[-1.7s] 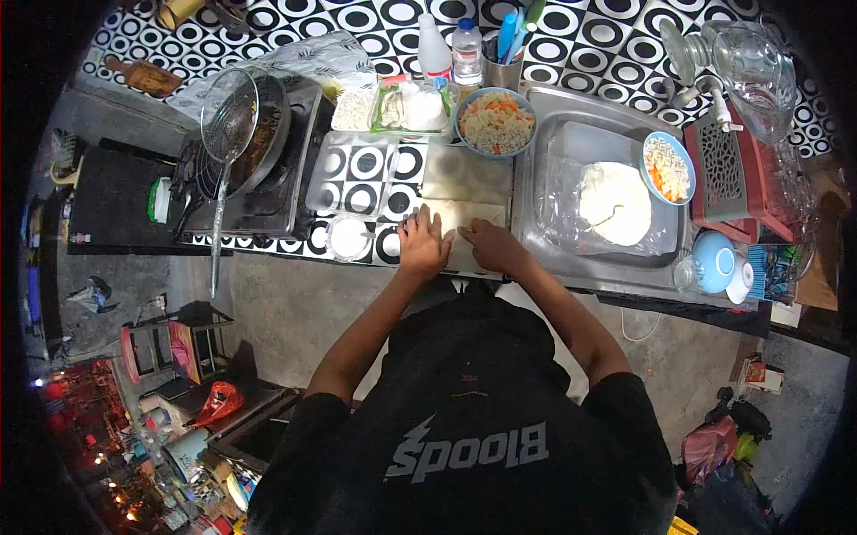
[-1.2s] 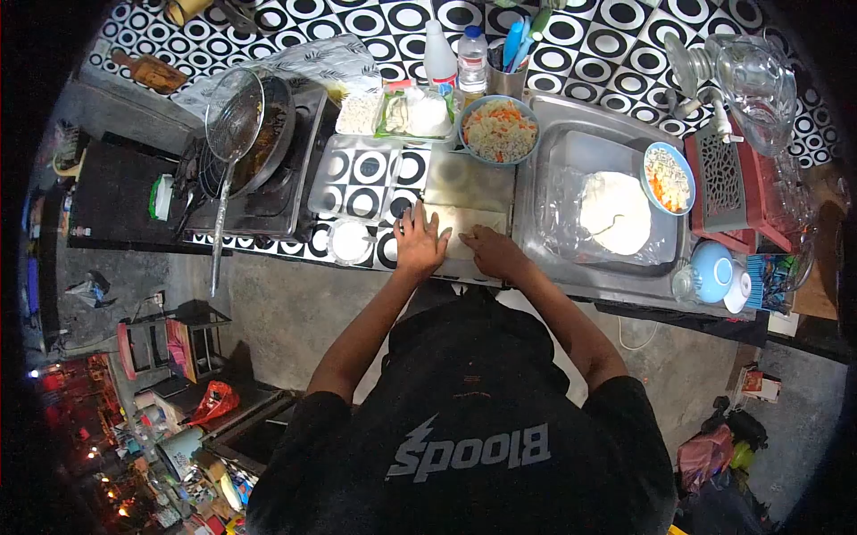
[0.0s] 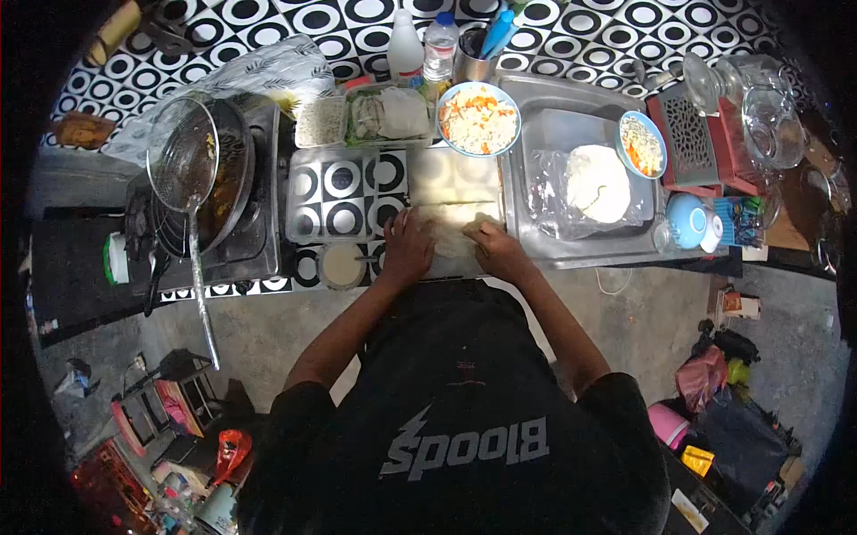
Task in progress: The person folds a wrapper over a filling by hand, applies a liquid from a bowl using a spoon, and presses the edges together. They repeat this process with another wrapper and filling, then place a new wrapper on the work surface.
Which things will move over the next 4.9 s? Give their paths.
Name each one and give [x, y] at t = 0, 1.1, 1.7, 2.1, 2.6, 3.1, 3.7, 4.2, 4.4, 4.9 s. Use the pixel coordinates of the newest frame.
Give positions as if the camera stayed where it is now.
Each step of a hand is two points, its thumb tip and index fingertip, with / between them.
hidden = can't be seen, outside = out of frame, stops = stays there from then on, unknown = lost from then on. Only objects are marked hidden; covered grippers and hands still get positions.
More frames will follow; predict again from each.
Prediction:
left hand: [432, 244]/[430, 220] [433, 235]/[420, 208] [441, 236]/[422, 208] [435, 238]/[421, 209] [420, 244]/[406, 231] [414, 227]/[398, 225] [413, 228]/[405, 234] [416, 229]/[408, 230] [422, 231]/[405, 231] [441, 242]/[420, 239]
right hand: [480, 247]/[470, 232] [467, 251]/[461, 235] [489, 239]/[485, 208] [495, 237]/[492, 207] [502, 257]/[498, 237] [499, 256]/[493, 237] [498, 257]/[493, 237] [498, 257]/[492, 238] [497, 257]/[492, 238] [493, 262]/[489, 245]

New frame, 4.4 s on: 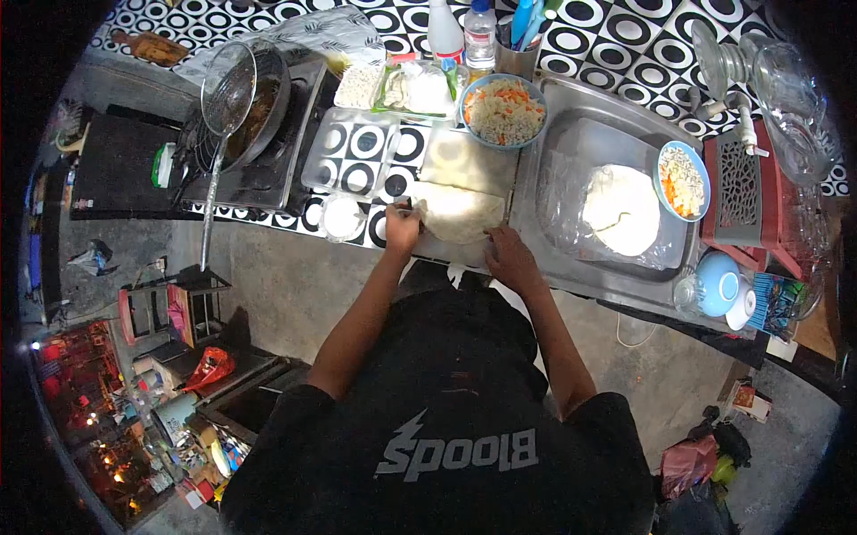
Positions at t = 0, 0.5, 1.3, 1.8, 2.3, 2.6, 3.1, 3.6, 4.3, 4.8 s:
pale folded pastry wrapper: [458, 211] [457, 211] [449, 204] [441, 198] [456, 199] stops
left hand: [421, 207]/[408, 204] [435, 221]/[419, 214] [433, 214]/[436, 212] [428, 221]/[417, 196] [445, 205]/[442, 197] [446, 197]/[443, 192] [448, 190]/[445, 185] [448, 187]/[447, 183] [451, 184]/[447, 182] [450, 177]/[450, 168]
right hand: [488, 253]/[488, 233] [480, 256]/[481, 237] [462, 234]/[469, 224] [463, 218]/[471, 210] [466, 205]/[474, 201] [469, 200]/[477, 193] [473, 194]/[479, 188] [474, 189]/[477, 178] [475, 185]/[474, 170] [477, 212]/[460, 184]

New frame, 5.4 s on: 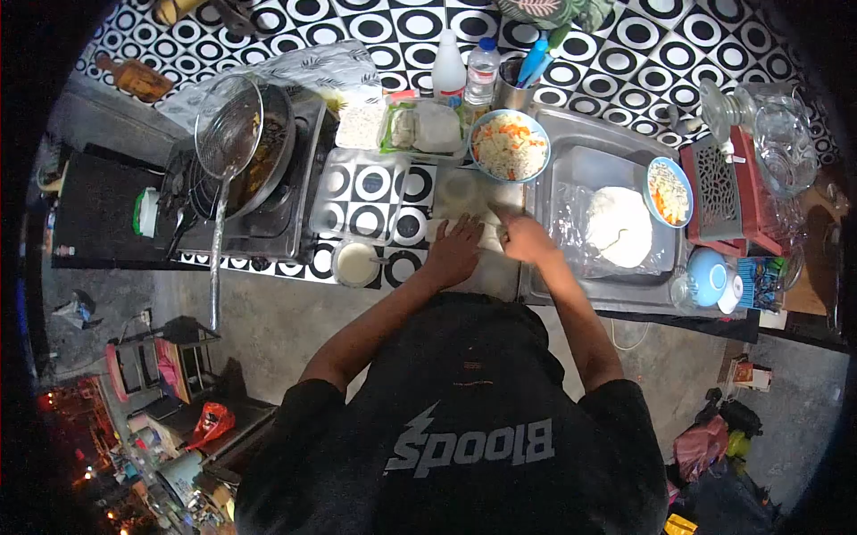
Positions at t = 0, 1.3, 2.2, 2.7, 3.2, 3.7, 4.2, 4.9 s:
pale folded pastry wrapper: [483, 237] [489, 238] [488, 237] [473, 234] [470, 234] [474, 234] [463, 233] [464, 236]
left hand: [475, 254]/[478, 227] [484, 257]/[487, 224] [480, 246]/[476, 221] [465, 242]/[467, 221] [462, 249]/[462, 219] [467, 244]/[468, 219] [447, 242]/[444, 219] [329, 270]/[327, 251]
right hand: [506, 239]/[497, 214] [517, 279]/[522, 237] [515, 286]/[519, 247] [482, 240]/[476, 212] [477, 247]/[469, 220] [482, 243]/[474, 218] [483, 239]/[479, 219] [390, 281]/[396, 258]

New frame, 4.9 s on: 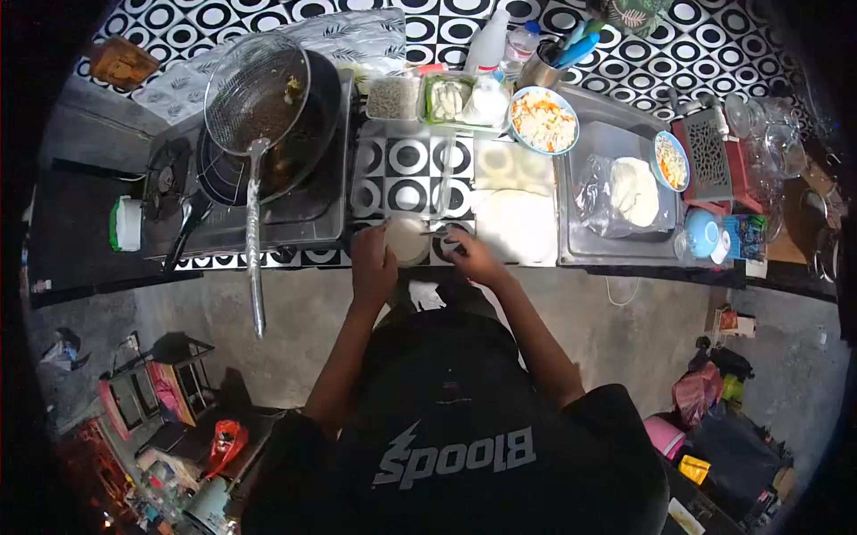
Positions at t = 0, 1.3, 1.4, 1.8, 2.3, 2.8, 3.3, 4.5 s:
metal spoon: [434, 233] [429, 241] [436, 236] [500, 201] [493, 189] [486, 177] [487, 194] [494, 177]
left hand: [389, 249]/[384, 228] [381, 259]/[374, 231] [381, 259]/[375, 234] [439, 255]/[442, 239] [491, 250]/[491, 226] [499, 236]/[492, 210] stops
right hand: [446, 255]/[447, 231] [462, 245]/[451, 242] [469, 244]/[458, 238] [528, 196]/[519, 197] [508, 174]/[501, 179] [502, 163]/[500, 167] [498, 173]/[496, 176] [505, 167]/[501, 166]

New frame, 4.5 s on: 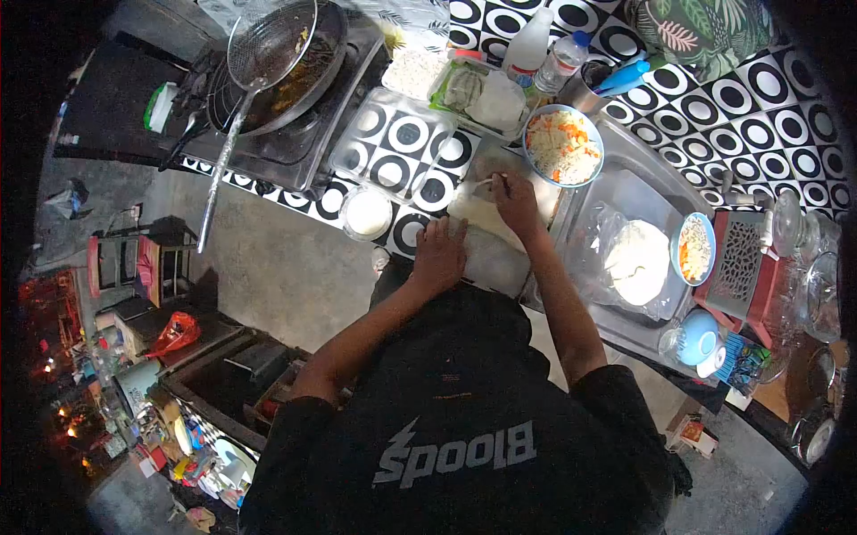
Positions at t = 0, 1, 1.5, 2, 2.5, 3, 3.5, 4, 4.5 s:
metal spoon: [481, 185] [492, 191] [483, 197] [382, 224] stops
left hand: [462, 251]/[463, 219] [449, 247]/[449, 219] [402, 219]/[411, 202] [332, 221]/[338, 195] [335, 226]/[342, 198] [334, 226]/[342, 198] [335, 225]/[341, 197] [334, 227]/[344, 202] [336, 217]/[342, 190]
right hand: [493, 178]/[493, 176] [508, 183]/[509, 185] [510, 209]/[505, 204] [405, 236]/[400, 232] [402, 240]/[395, 236] [401, 240]/[395, 235] [402, 236]/[397, 232] [402, 236]/[397, 233] [411, 233]/[401, 234]

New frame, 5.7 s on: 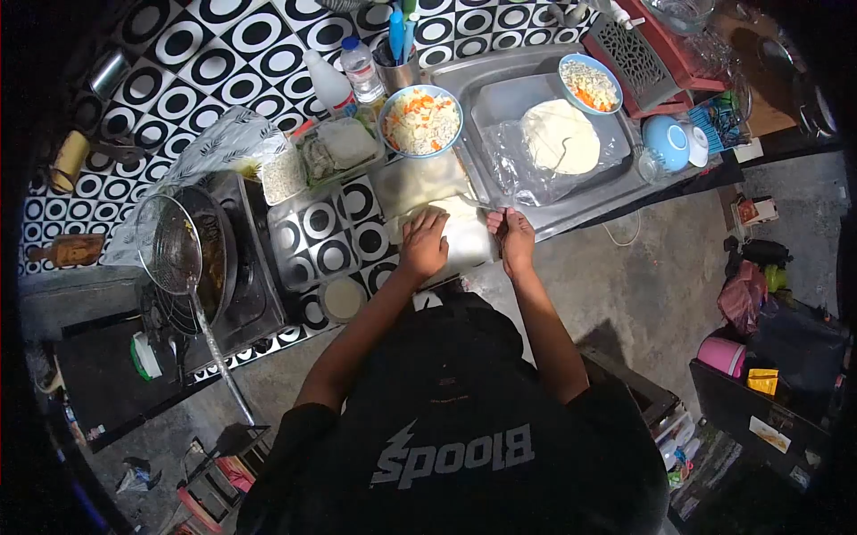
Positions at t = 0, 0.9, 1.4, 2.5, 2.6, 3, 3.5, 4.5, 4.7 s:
pale folded pastry wrapper: [445, 213] [442, 212] [440, 215] [428, 220] stops
metal spoon: [478, 207] [481, 205] [487, 200] [391, 249] [376, 261] [350, 300] [352, 303] [410, 252] [461, 218]
left hand: [443, 239]/[446, 214] [448, 242]/[449, 213] [449, 243]/[451, 213] [346, 318]/[335, 290] [336, 321]/[327, 292] [331, 327]/[313, 302] [341, 330]/[309, 303] [345, 309]/[312, 281] [385, 283]/[359, 247]
right hand: [511, 208]/[498, 211] [506, 203]/[500, 204] [512, 203]/[504, 203] [425, 248]/[415, 247] [409, 259]/[400, 259] [372, 294]/[366, 294] [372, 301]/[369, 300] [444, 258]/[429, 258] [498, 232]/[483, 230]

